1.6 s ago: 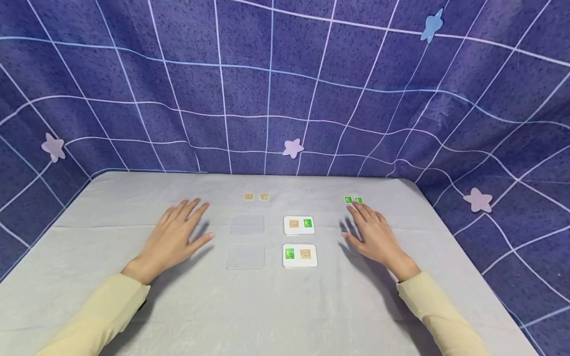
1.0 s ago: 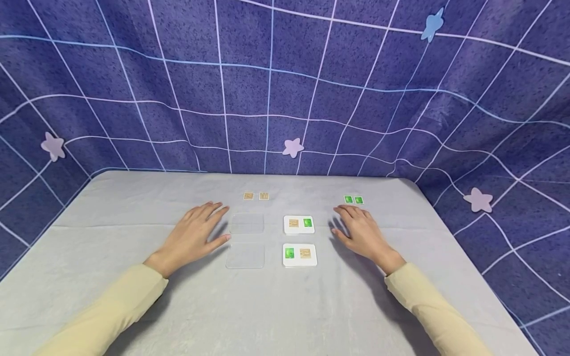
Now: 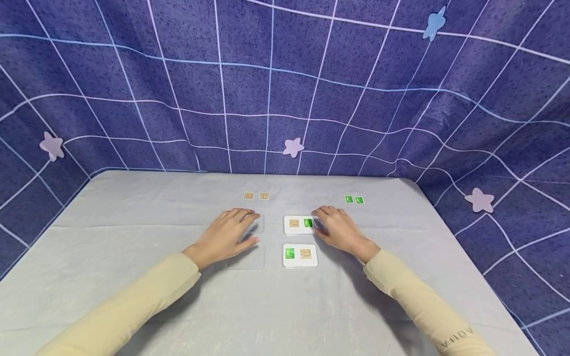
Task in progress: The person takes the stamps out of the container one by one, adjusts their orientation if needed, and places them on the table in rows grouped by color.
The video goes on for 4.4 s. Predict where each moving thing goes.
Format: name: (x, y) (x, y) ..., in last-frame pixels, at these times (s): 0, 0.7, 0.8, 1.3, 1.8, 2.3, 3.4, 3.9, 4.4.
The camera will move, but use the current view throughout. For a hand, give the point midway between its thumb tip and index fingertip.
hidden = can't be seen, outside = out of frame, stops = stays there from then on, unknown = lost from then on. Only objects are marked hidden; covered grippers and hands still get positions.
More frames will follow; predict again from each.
green stamp: (308, 222) (308, 222) (308, 222) (308, 222) (308, 222) (308, 222) (308, 221) (309, 219) (318, 210)
left hand: (253, 227) (266, 226) (269, 225) (278, 224) stops
right hand: (307, 222) (302, 222) (302, 221) (301, 221) (303, 221) (302, 221) (303, 221) (305, 216) (313, 208)

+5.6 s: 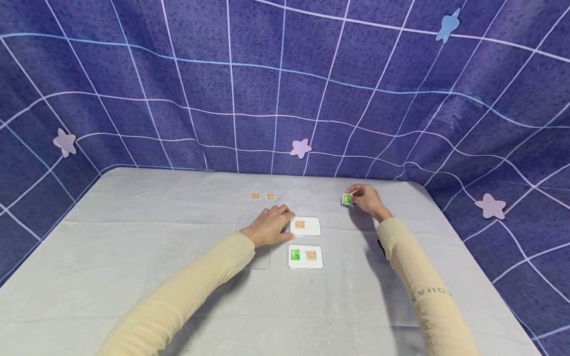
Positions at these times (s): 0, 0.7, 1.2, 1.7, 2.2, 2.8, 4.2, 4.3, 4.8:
right hand: (342, 197) (340, 197) (341, 198) (343, 196) (342, 198) (327, 208) (298, 222) stops

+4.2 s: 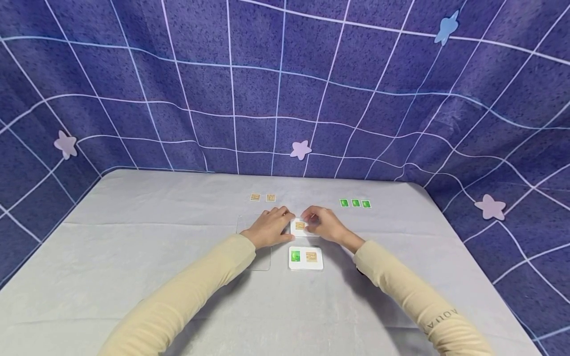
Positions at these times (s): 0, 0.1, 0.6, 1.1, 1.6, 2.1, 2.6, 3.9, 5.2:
tan stamp: (300, 225) (300, 225) (300, 225) (300, 225) (301, 225) (301, 225) (302, 222) (296, 200) (286, 197)
right hand: (299, 224) (298, 224) (297, 224) (297, 225) (298, 226) (297, 225) (299, 220) (293, 198) (283, 195)

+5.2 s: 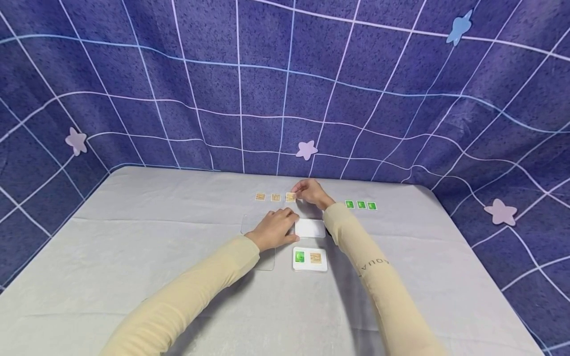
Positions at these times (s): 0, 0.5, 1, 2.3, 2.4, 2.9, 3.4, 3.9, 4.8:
right hand: (288, 195) (287, 194) (288, 194) (291, 196) (293, 195) (301, 198) (306, 205) (310, 221) (312, 251)

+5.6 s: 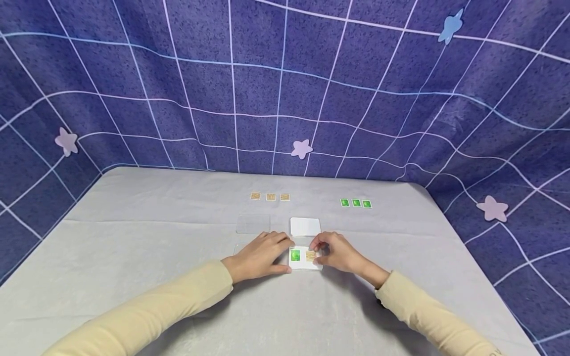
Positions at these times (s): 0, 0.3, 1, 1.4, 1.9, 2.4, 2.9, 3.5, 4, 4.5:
tan stamp: (311, 256) (311, 255) (311, 255) (312, 255) (313, 251) (314, 242) (315, 224) (310, 208) (305, 201) (303, 197)
right hand: (308, 256) (307, 256) (306, 257) (307, 256) (309, 250) (309, 241) (311, 223) (306, 208) (301, 201) (300, 196)

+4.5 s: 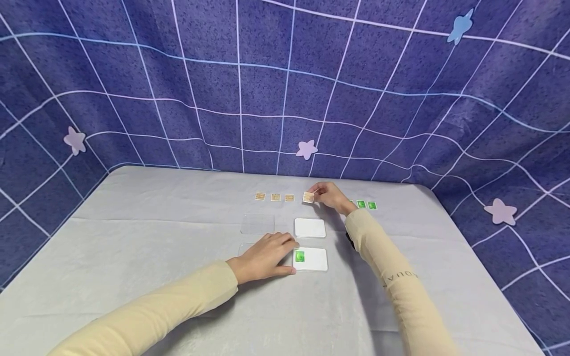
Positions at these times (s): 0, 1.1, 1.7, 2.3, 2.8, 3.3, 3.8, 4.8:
right hand: (305, 196) (299, 196) (300, 196) (300, 196) (303, 196) (307, 200) (308, 213) (304, 245)

